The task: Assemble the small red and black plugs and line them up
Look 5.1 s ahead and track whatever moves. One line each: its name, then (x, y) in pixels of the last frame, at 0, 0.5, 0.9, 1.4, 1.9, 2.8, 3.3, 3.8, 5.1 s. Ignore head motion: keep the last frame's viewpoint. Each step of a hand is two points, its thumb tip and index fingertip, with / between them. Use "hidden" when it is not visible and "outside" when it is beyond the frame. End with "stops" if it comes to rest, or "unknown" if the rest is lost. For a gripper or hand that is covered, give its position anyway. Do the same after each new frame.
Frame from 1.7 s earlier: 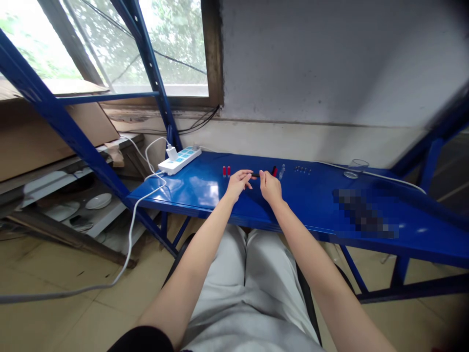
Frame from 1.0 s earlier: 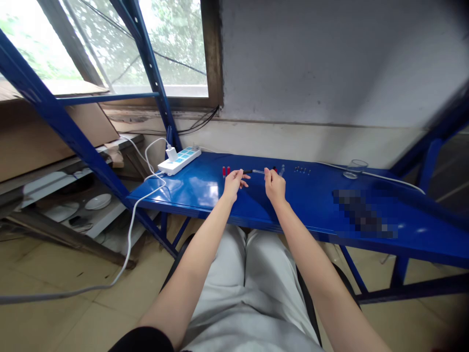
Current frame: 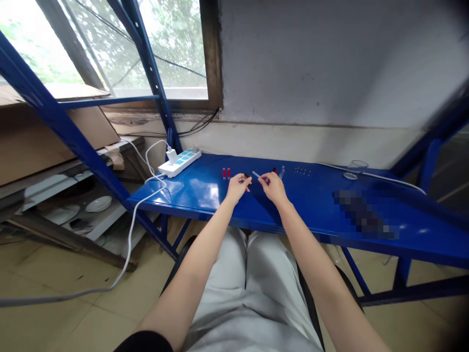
black plug sleeve: (247, 177) (247, 178) (256, 180) (271, 175) hidden hidden hidden hidden hidden
red plug sleeve: (229, 171) (229, 171) (229, 171) (229, 171) (229, 171) (229, 171) (229, 171) (230, 171) (253, 176)
clear plug body: (256, 175) (284, 182) (280, 181) (280, 179) (280, 179) (280, 179) (280, 179) (280, 179) hidden
left hand: (252, 178)/(250, 180) (253, 179)/(250, 182) (262, 182)/(259, 184) (274, 178)/(272, 179) (276, 180)/(274, 181) (215, 170)/(216, 170) (217, 171)/(219, 171) unknown
right hand: (260, 180)/(260, 181) (284, 184)/(285, 184) (279, 182)/(280, 185) (280, 181)/(281, 184) (280, 182)/(281, 184) (244, 184)/(243, 182) (227, 179)/(229, 178) (231, 177)/(231, 176) (258, 173)/(256, 183)

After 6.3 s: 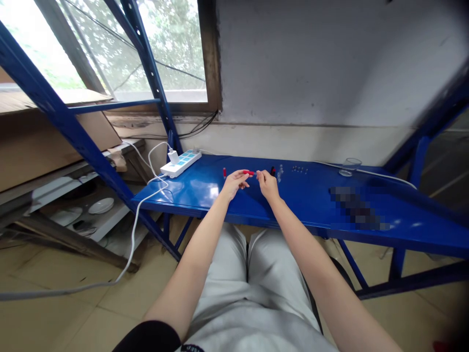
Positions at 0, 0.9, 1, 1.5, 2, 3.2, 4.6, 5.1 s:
red plug sleeve: (251, 173) (241, 172) (242, 172) (256, 177) (271, 176) (273, 176) hidden hidden
red plug sleeve: (224, 171) (224, 171) (224, 171) (224, 171) (224, 171) hidden (251, 178) (253, 178)
clear plug body: hidden (250, 175) (253, 175) (281, 179) (281, 178) (280, 175) hidden hidden
left hand: (250, 174)/(249, 172) (247, 173)/(244, 174) (247, 174)/(244, 174) (260, 181)/(258, 180) (274, 179)/(272, 180) (231, 168)/(227, 169) (249, 169)/(251, 179) (253, 170)/(252, 177)
right hand: (259, 172)/(256, 180) (254, 179)/(254, 180) (257, 179)/(257, 179) (281, 182)/(282, 183) (280, 181)/(281, 183) (284, 173)/(288, 175) (259, 181)/(258, 182) (259, 181)/(257, 180)

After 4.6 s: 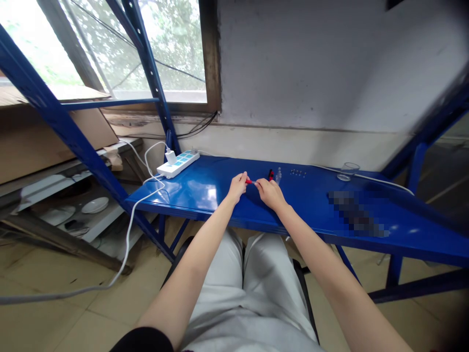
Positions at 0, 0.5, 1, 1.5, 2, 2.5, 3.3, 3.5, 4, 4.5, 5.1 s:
red plug sleeve: (248, 181) (251, 180) (245, 174) (271, 181) (273, 183) (273, 180) (272, 178) (273, 177) (274, 181) (270, 179) (270, 180)
clear plug body: hidden hidden (260, 180) (279, 184) (279, 186) (279, 186) (278, 183) stops
left hand: (247, 171)/(248, 181) (250, 173)/(250, 180) (249, 173)/(248, 174) (276, 184)/(273, 184) (275, 188)/(272, 188) (274, 186)/(277, 181) (270, 177)/(270, 177) (271, 177)/(271, 178) (273, 180)/(274, 179) (272, 182)/(272, 180) (273, 185)/(272, 185)
right hand: (257, 184)/(256, 185) (257, 184)/(254, 182) (266, 183)/(264, 181) (280, 187)/(280, 188) (279, 189)/(280, 191) (280, 190)/(280, 191) (276, 188)/(277, 190) (276, 188)/(277, 190) (276, 188)/(276, 189) stops

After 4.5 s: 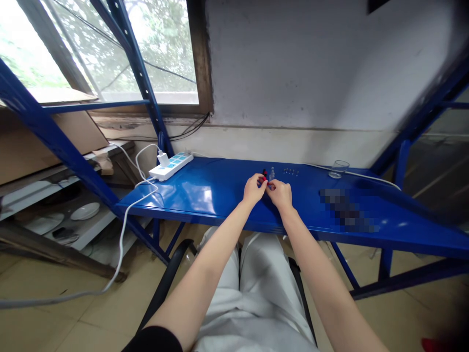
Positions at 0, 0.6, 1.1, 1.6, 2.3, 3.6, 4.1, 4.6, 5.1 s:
red plug sleeve: (262, 179) (262, 180) (261, 181) (220, 175) (218, 173) (229, 179) stops
clear plug body: (269, 184) (268, 183) hidden hidden hidden (223, 181) stops
left hand: (265, 182)/(265, 180) (267, 185)/(265, 185) (263, 187)/(261, 187) (221, 180)/(219, 179) (220, 181)/(218, 181) (218, 177)/(212, 166) (260, 187)/(267, 173) (260, 181)/(260, 181) (255, 178)/(254, 177)
right hand: (267, 184)/(268, 188) (267, 185)/(267, 187) (263, 187)/(263, 188) (261, 185)/(261, 189) (262, 185)/(262, 189) (286, 174)/(284, 175) (276, 187)/(276, 184) (269, 185)/(272, 186) (270, 185)/(272, 187)

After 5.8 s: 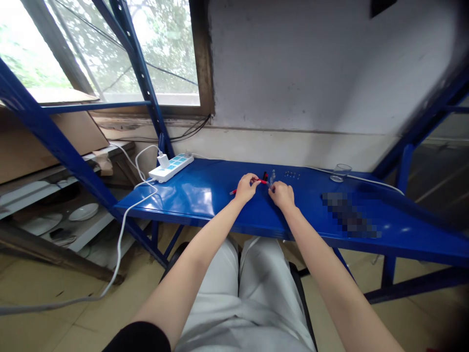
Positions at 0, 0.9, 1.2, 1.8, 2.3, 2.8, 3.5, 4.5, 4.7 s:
red plug sleeve: (264, 182) (270, 184) (266, 187) (267, 182) (268, 183) (268, 183) (235, 178) (225, 175) (225, 175)
red plug sleeve: (234, 193) (234, 193) (234, 193) (236, 192) (231, 180) (221, 174) stops
clear plug body: (270, 183) hidden hidden hidden hidden hidden hidden (225, 180) (225, 180)
left hand: (259, 181)/(258, 181) (267, 188)/(272, 181) (265, 186)/(267, 184) (243, 189)/(238, 182) (231, 183)/(229, 180) (222, 181)/(220, 180) (213, 179)/(211, 172) (205, 178)/(207, 172) (247, 192)/(255, 187)
right hand: (271, 189)/(272, 191) (270, 188)/(272, 190) (266, 189)/(268, 192) (267, 188)/(270, 190) (266, 188)/(270, 191) (266, 187)/(270, 190) (234, 186)/(235, 186) (241, 173)/(238, 170) (278, 172)/(276, 168)

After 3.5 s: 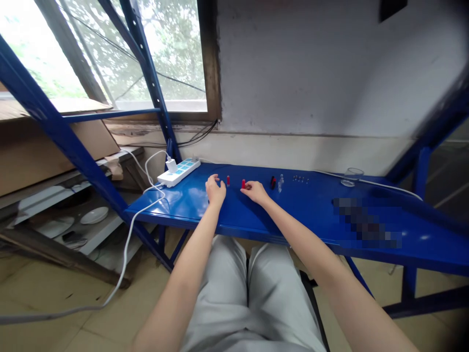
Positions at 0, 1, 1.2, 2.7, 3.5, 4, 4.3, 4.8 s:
red plug sleeve: (243, 183) (233, 180) stops
clear plug body: hidden hidden hidden (279, 187) (274, 186) (272, 189) stops
left hand: (221, 183)/(219, 176) (214, 183)/(215, 177) (256, 197)/(264, 192) (265, 187)/(264, 187) (261, 187)/(261, 185) (265, 187)/(266, 179) (265, 190)/(267, 179) (265, 191)/(266, 188)
right hand: (242, 190)/(243, 191) (249, 178)/(247, 175) (288, 177)/(285, 172) (279, 191)/(282, 191) (275, 192)/(276, 193) (273, 193)/(273, 194) (273, 192)/(274, 194) (270, 193)/(270, 193)

